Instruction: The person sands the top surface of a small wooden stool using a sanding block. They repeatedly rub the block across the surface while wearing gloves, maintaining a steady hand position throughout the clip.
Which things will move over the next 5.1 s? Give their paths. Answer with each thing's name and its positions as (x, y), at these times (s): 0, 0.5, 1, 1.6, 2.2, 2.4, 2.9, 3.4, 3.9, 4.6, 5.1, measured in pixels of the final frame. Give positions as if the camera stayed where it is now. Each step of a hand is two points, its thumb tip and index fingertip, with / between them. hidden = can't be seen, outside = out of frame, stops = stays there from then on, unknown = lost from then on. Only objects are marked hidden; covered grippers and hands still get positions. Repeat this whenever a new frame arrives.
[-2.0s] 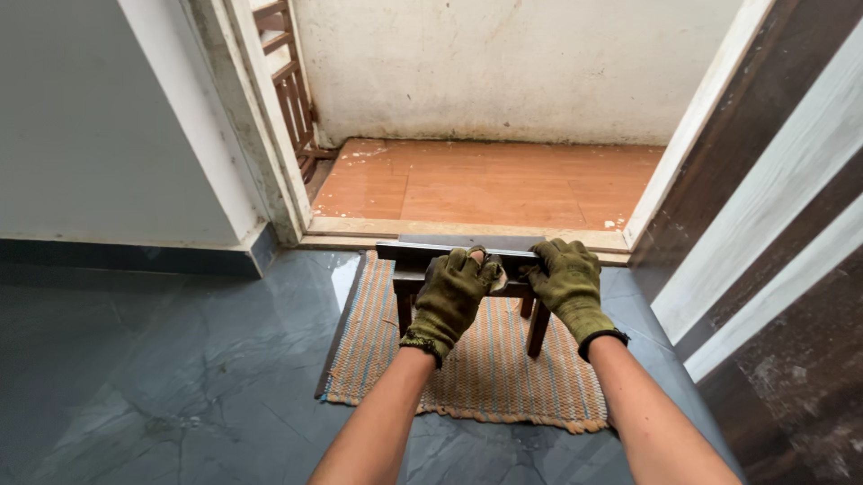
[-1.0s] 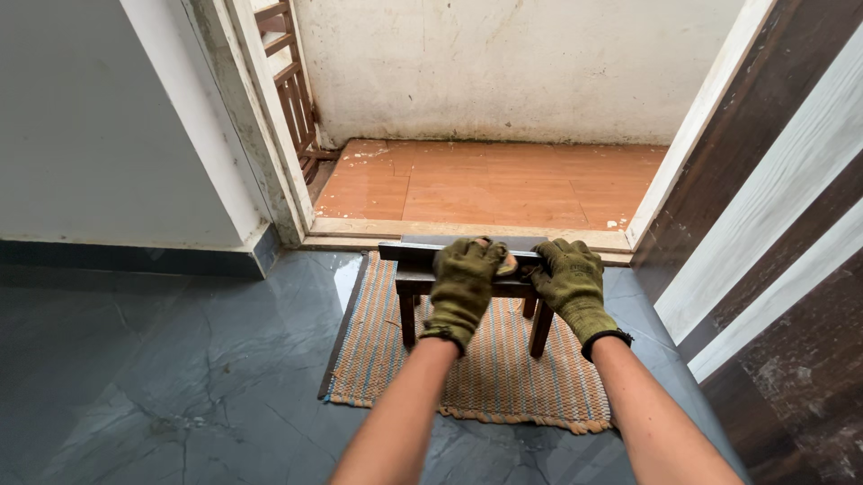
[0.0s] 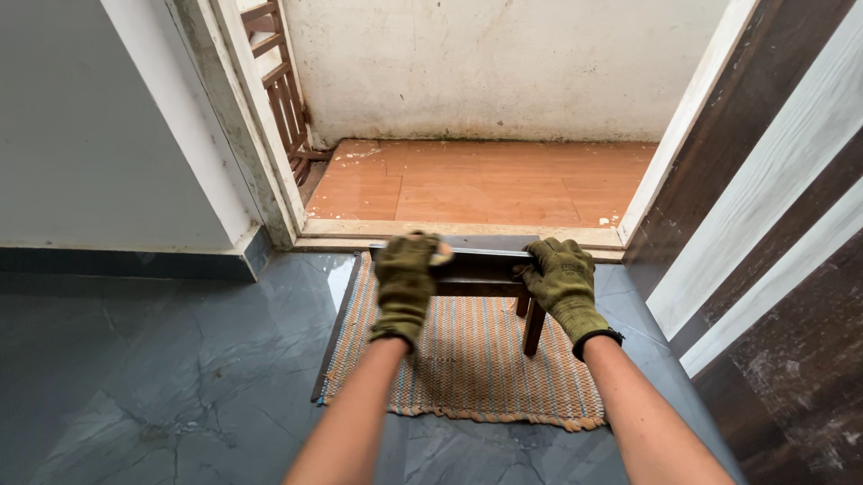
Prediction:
small worn sanding block: (438, 252) (505, 262) (420, 254) (408, 252) (474, 262) (386, 246) (448, 253) (428, 248) hidden hidden hidden
left hand: (417, 254)/(434, 240) (482, 259)/(500, 245) (398, 251)/(414, 230) (389, 250)/(400, 232) (439, 255)/(467, 240) (363, 254)/(381, 229) (435, 267)/(439, 234) (404, 248)/(424, 222) (426, 252)/(441, 238) (476, 253)/(506, 237) (444, 252)/(463, 235)

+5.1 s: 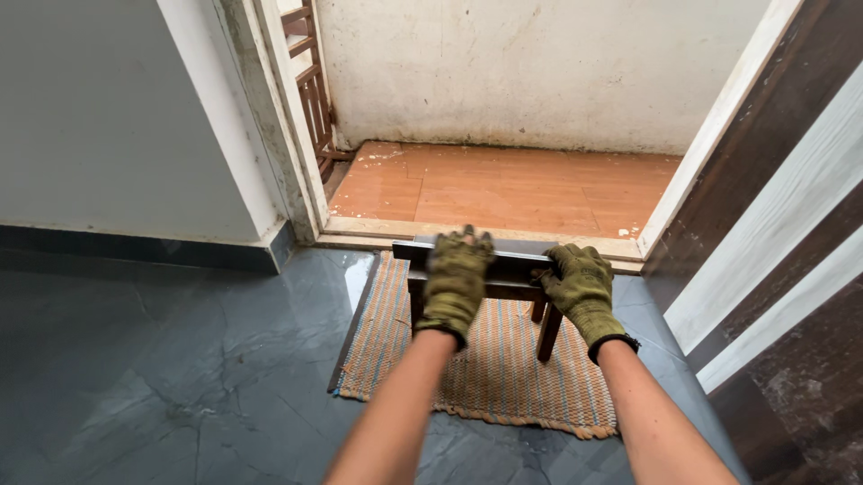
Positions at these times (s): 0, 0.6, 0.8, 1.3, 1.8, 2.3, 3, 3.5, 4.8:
small worn sanding block: hidden hidden hidden (443, 243) hidden hidden hidden (440, 244) (539, 272)
left hand: (465, 253)/(484, 238) (426, 254)/(443, 241) (496, 262)/(517, 250) (425, 250)/(432, 237) (486, 251)/(492, 233) (499, 255)/(512, 241) (454, 252)/(465, 238) (433, 250)/(435, 237) (469, 259)/(483, 244)

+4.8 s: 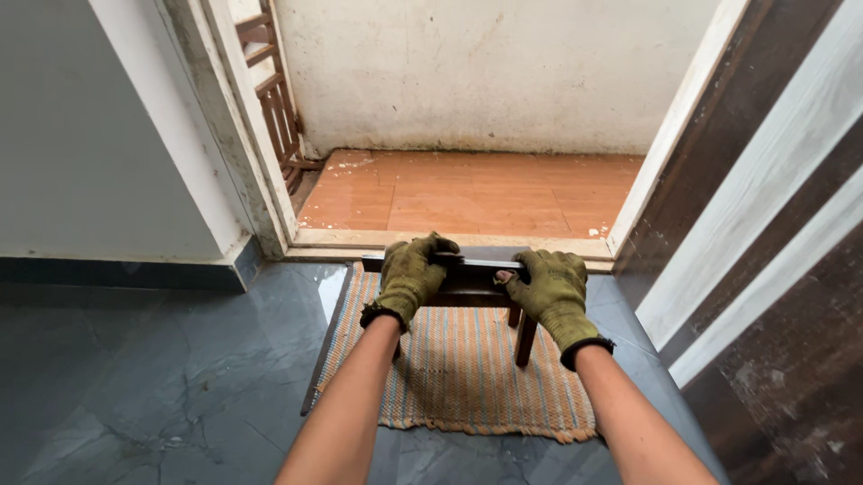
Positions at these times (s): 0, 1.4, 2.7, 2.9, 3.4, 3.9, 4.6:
small worn sanding block: (507, 276) hidden (494, 272) (507, 273) (504, 275) (487, 275) (532, 276)
left hand: (436, 266)/(450, 251) (445, 276)/(440, 258) stops
right hand: (501, 277)/(518, 262) (525, 286)/(513, 263) (495, 267)/(491, 258) (508, 277)/(504, 265) (517, 275)/(500, 256) (491, 275)/(481, 258) (544, 277)/(541, 251)

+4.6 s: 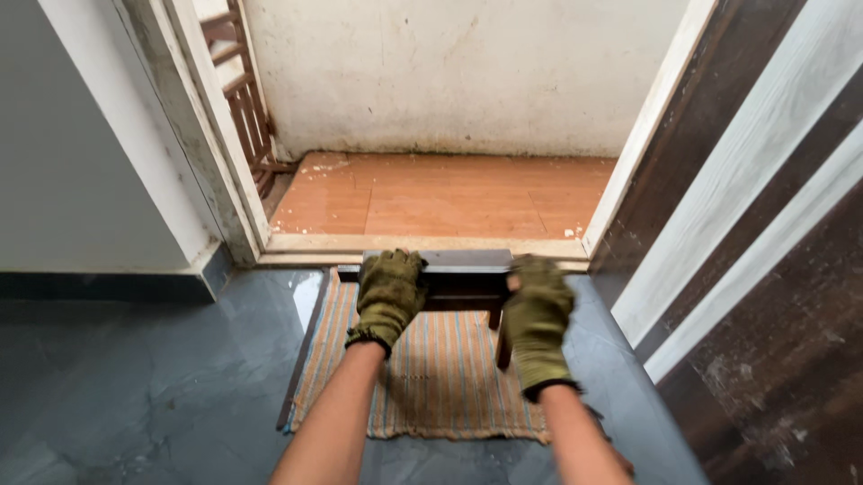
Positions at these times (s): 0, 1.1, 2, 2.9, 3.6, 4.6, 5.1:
small worn sanding block: (515, 280) (544, 279) (521, 274) (531, 271) (532, 273) hidden hidden
right hand: (527, 281)/(523, 255) (553, 288)/(550, 262) (531, 278)/(521, 255) (540, 279)/(532, 253) (548, 280)/(537, 254) (559, 275)/(557, 255) (529, 282)/(524, 263)

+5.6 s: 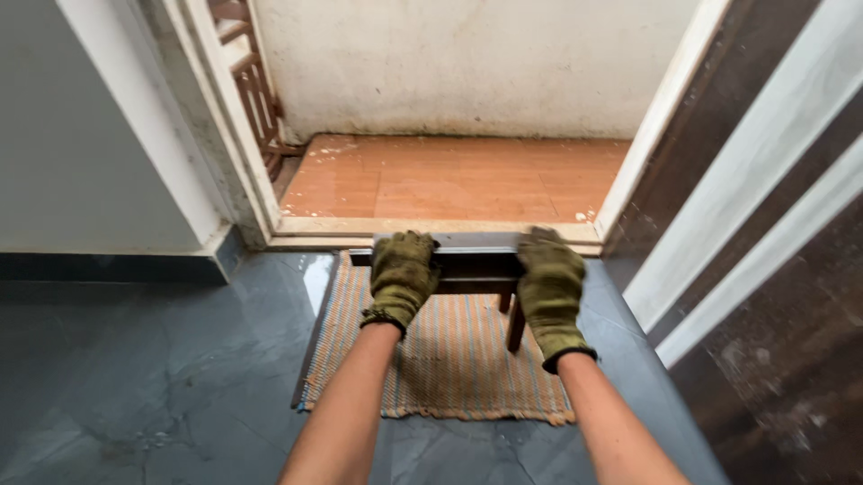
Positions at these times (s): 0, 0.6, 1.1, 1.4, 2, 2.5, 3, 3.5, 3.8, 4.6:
small worn sanding block: hidden hidden (475, 272) (483, 274) (522, 269) (517, 264) hidden hidden hidden hidden
long dark metal bar: (454, 259) (456, 267) (457, 263) (458, 263) (468, 269) (458, 270) (457, 270) (460, 268) (463, 266) (448, 265)
left hand: (441, 273)/(432, 254) (438, 277)/(431, 253) (437, 275)/(430, 252) (439, 276)/(431, 255) (426, 278)/(427, 257) (403, 278)/(409, 256) (434, 278)/(414, 257) (433, 275)/(417, 255) (434, 273)/(422, 255) (415, 272)/(404, 252)
right hand: (540, 271)/(524, 246) (487, 270)/(462, 245) (487, 274)/(471, 256) (495, 268)/(483, 254) (520, 283)/(518, 251) (510, 262)/(512, 236) (487, 214)/(493, 226) (479, 212)/(486, 229) (435, 221)/(445, 231) (411, 221)/(422, 231)

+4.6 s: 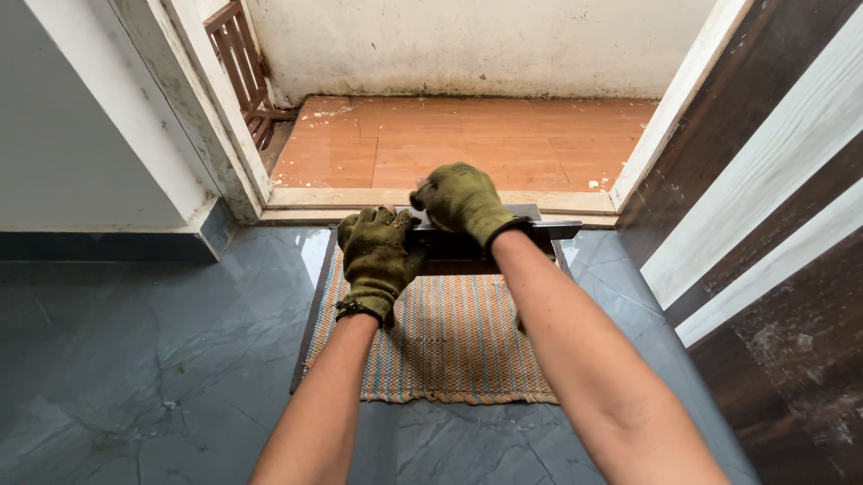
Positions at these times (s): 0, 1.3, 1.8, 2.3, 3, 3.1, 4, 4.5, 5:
left hand: (422, 246)/(409, 222) (434, 242)/(413, 225) (430, 244)/(412, 225) (435, 245)/(412, 227) (418, 241)/(418, 222) (419, 242)/(418, 221) (443, 244)/(409, 224) (429, 243)/(413, 223) (439, 240)/(413, 223)
right hand: (418, 185)/(430, 196) (536, 186)/(549, 207) (484, 188)/(496, 195) (504, 182)/(518, 201) (512, 187)/(528, 208) (501, 186)/(514, 204) (469, 184)/(482, 192) (544, 169)/(551, 185) (471, 201)/(482, 208)

